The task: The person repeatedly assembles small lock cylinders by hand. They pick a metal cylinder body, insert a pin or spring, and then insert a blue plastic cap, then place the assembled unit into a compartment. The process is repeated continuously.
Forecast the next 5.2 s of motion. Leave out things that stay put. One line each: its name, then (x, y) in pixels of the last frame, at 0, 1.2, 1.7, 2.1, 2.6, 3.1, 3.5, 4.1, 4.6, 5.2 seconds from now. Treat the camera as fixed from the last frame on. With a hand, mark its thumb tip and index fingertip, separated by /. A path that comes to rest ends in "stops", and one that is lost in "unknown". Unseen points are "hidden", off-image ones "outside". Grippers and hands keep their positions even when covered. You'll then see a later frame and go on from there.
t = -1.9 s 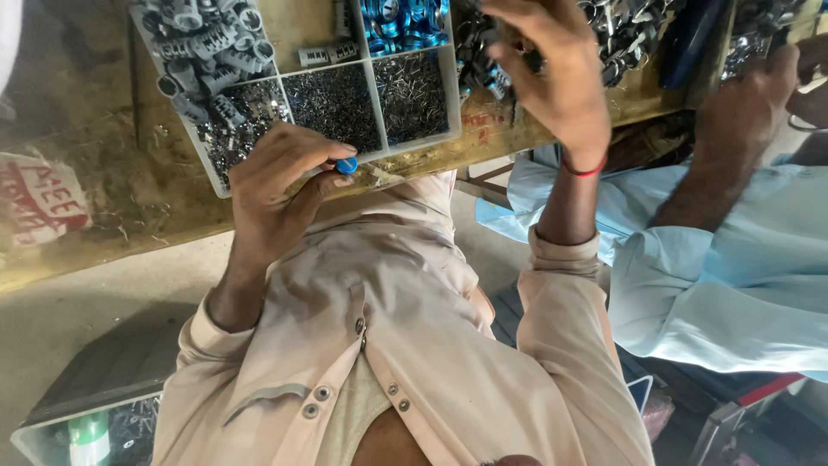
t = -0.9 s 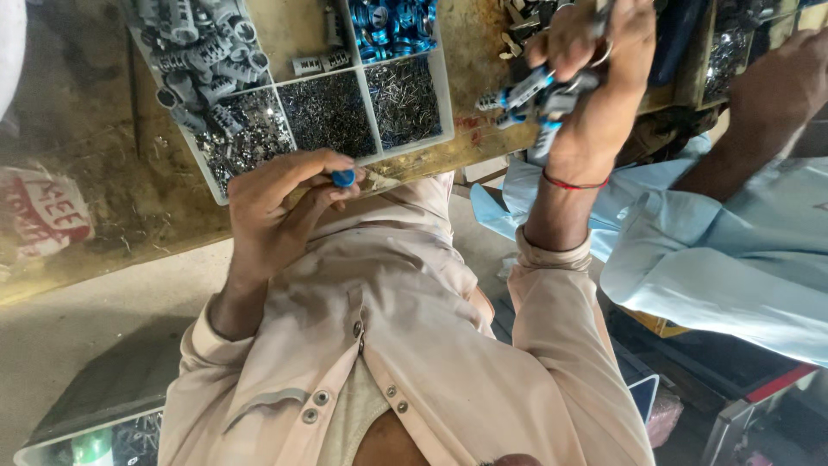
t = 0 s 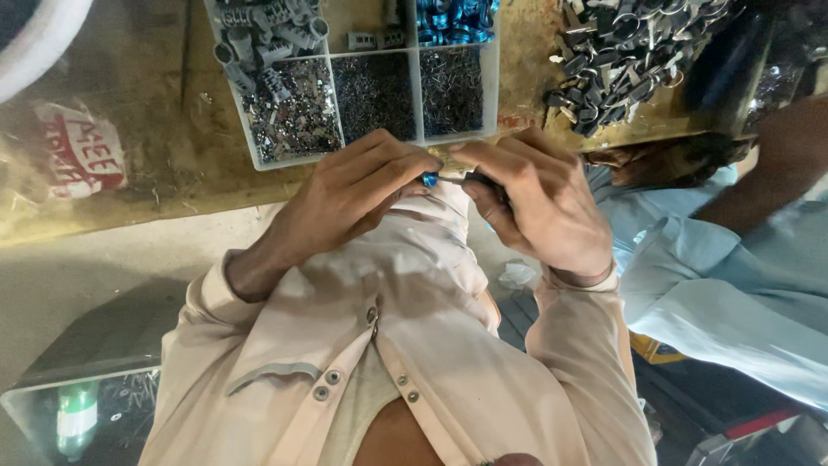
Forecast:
key bunch with lock cylinders: (484, 185) (531, 32) stops
small metal lock insert: hidden hidden hidden (344, 140) (395, 122) (406, 132) (393, 131) (379, 116) (405, 138) (406, 138)
left hand: (408, 188)/(424, 167) (291, 138)/(278, 141) (285, 133)/(297, 129) (337, 138)/(344, 127) (388, 128)/(393, 106) (395, 140)/(404, 121) (388, 136)/(386, 123) (373, 122)/(374, 116) (394, 140)/(402, 141) (396, 145)/(398, 136)
right hand: (463, 186)/(470, 151) (408, 136)/(393, 105) (405, 125)/(396, 98) (399, 118)/(394, 107) (423, 115)/(420, 114) (412, 127)/(414, 131) (403, 125)/(397, 96) (466, 86)/(472, 84) (416, 134)/(417, 121) (418, 134)/(422, 127)

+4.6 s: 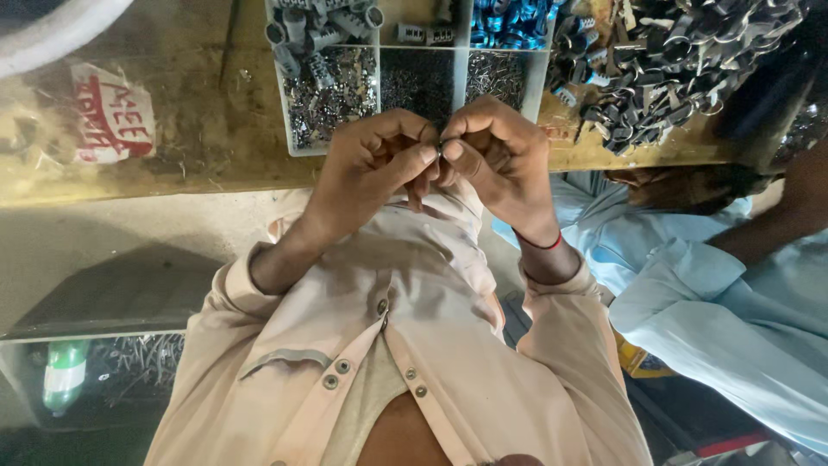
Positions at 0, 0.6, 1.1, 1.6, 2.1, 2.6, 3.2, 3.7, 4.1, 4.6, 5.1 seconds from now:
grey lock cylinder body: hidden hidden hidden hidden hidden hidden (447, 73) (441, 146) (438, 147) stops
small metal lock insert: (439, 149) (440, 149) (429, 145) (431, 149) (420, 173) (420, 148) (410, 131) (428, 150) hidden hidden hidden
left hand: (427, 150)/(434, 152) (429, 155)/(432, 146) (419, 146)/(425, 141) (421, 152)/(419, 143) (413, 172)/(416, 171) (415, 152)/(411, 147) (404, 137)/(409, 130) (424, 153)/(416, 150) (422, 156)/(412, 156) (421, 148)/(410, 152) (428, 157)/(421, 129)
right hand: (450, 146)/(453, 133) (452, 147)/(456, 140) (439, 158)/(449, 148) (444, 157)/(449, 151) (432, 183)/(437, 159) (464, 16)/outside (458, 78)/(427, 55) (446, 148)/(441, 121) (453, 156)/(437, 130) (450, 149)/(443, 125) (436, 154)/(443, 117)

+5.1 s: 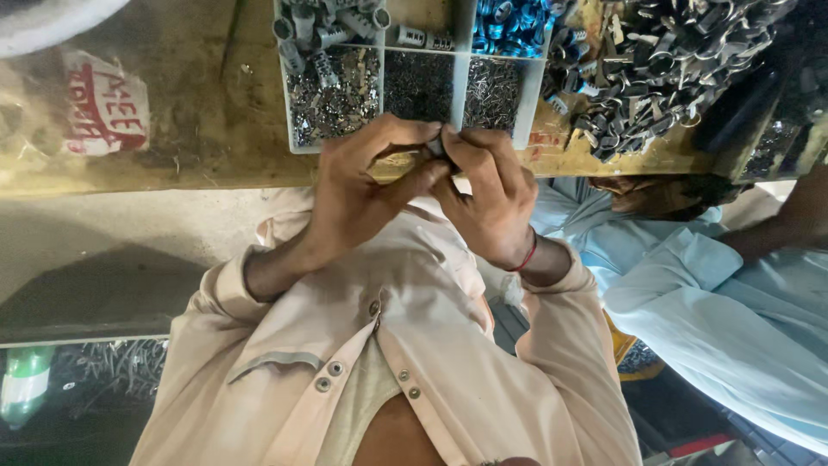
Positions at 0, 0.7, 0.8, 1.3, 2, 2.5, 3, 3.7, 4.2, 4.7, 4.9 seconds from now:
key bunch with lock cylinders: (569, 67) (569, 67) (569, 67) (569, 67) (559, 72) (604, 131) (488, 172) outside outside stops
grey lock cylinder body: (436, 146) (436, 143) (438, 143) (426, 183) (406, 144) (433, 151) hidden hidden hidden hidden hidden
blue cap: hidden (462, 136) (452, 139) (432, 184) (418, 146) (446, 154) hidden hidden hidden hidden hidden
left hand: (430, 160)/(424, 133) (413, 180)/(420, 162) (420, 176)/(427, 160) (425, 183)/(437, 156) (412, 157)/(423, 129) (441, 160)/(454, 133) (449, 201)/(468, 169) (372, 129)/(387, 97) (326, 122)/(330, 114) (325, 132)/(330, 113) (335, 123)/(331, 109)
right hand: (436, 158)/(445, 122) (470, 136)/(473, 128) (464, 138)/(469, 130) (455, 177)/(460, 145) (547, 113)/(557, 85) (651, 154)/(629, 143) (479, 192)/(462, 153) outside (425, 120)/(430, 99) (424, 125)/(418, 90) (422, 118)/(420, 100)

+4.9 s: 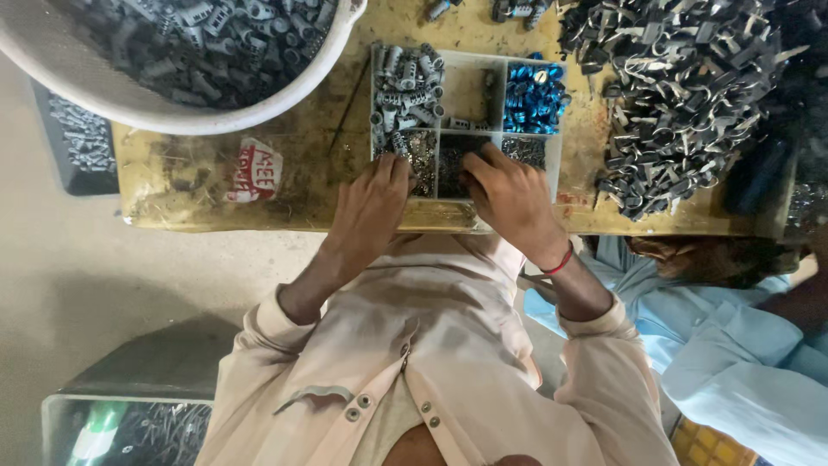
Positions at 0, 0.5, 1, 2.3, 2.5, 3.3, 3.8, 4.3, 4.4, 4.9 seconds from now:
small metal lock insert: hidden hidden hidden hidden hidden (407, 175) (408, 172) (475, 187) (483, 187) (477, 192)
left hand: (403, 186)/(401, 177) (394, 180)/(405, 170) (404, 171)/(405, 165) (417, 174)/(420, 158) (420, 171)/(418, 158) (418, 178)/(417, 173) (419, 175)/(420, 177) (464, 188)/(467, 176) (470, 192)/(473, 177) (473, 207)/(468, 195)
right hand: (471, 182)/(469, 168) (468, 163)/(468, 155) (478, 166)/(480, 155) (490, 166)/(493, 159) (491, 165)/(493, 160) (490, 163)/(494, 160) (487, 163)/(491, 159) (490, 186)/(493, 178) (492, 187)/(495, 177) (485, 198)/(487, 185)

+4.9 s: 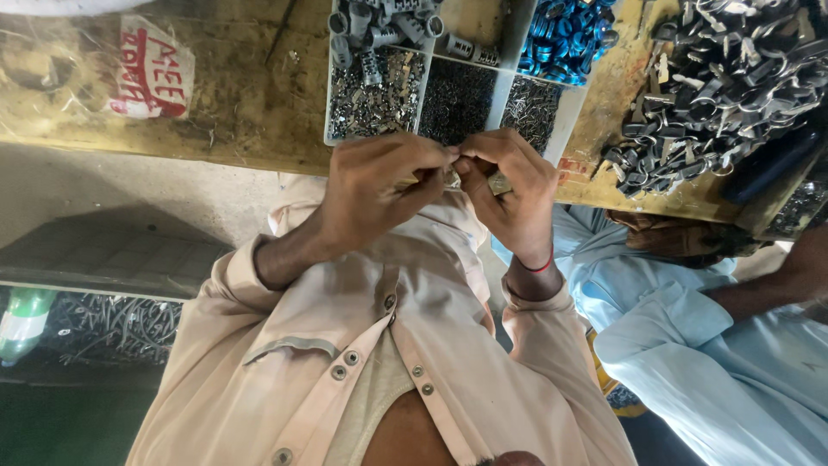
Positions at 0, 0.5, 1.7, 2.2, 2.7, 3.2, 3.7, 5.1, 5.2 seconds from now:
grey lock cylinder body: (459, 47) (459, 47) (459, 47) (459, 47) (459, 47) (459, 47) (453, 40) (444, 146) (446, 148)
small metal lock insert: (454, 155) (452, 161) (438, 155) (444, 163) (468, 158) (453, 174) (437, 149) hidden hidden
left hand: (446, 174)/(443, 161) (436, 171)/(440, 158) (433, 162)/(435, 156) (435, 167)/(437, 157) (458, 160)/(462, 155) (440, 182)/(448, 173) (431, 153)/(430, 152) (442, 157)/(443, 147) (438, 153)/(442, 147)
right hand: (462, 160)/(468, 148) (461, 167)/(465, 156) (509, 137)/(517, 134) (542, 134)/(549, 128) (473, 175)/(486, 162) (457, 182)/(465, 172) (466, 42)/(468, 21) (539, 74)/(545, 64) (568, 17)/(583, 4)

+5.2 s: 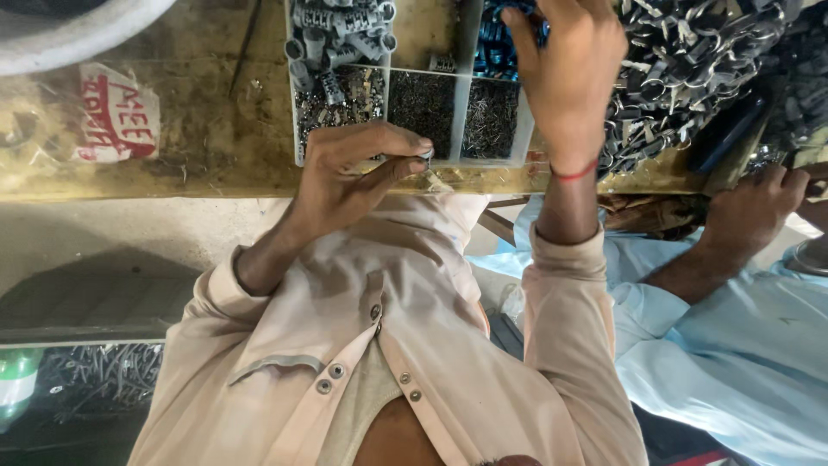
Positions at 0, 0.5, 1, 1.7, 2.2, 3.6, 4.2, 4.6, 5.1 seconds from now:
grey lock cylinder body: (420, 153) (418, 148) (427, 147) (419, 153) (414, 157) (425, 166) (450, 158) hidden hidden
blue cap: hidden hidden (469, 127) (444, 146) (427, 160) (436, 169) hidden hidden hidden
bunch of black-headed keys: hidden hidden hidden hidden hidden (504, 182) (493, 158) (558, 70) (558, 70)
left hand: (413, 158)/(416, 152) (408, 154)/(411, 148) (419, 159)/(426, 150) (427, 190)/(434, 150) (424, 167)/(430, 142) (423, 178)/(438, 148) (438, 183)/(435, 125) (347, 135)/(341, 130) (377, 147)/(379, 133)
right hand: (518, 17)/(530, 4) (542, 13)/outside (465, 142)/(476, 108) (442, 173)/(447, 142) (587, 39)/(599, 25) (485, 192)/(475, 160) (524, 165)/(528, 117) (512, 115)/(512, 98) (440, 132)/(446, 123)

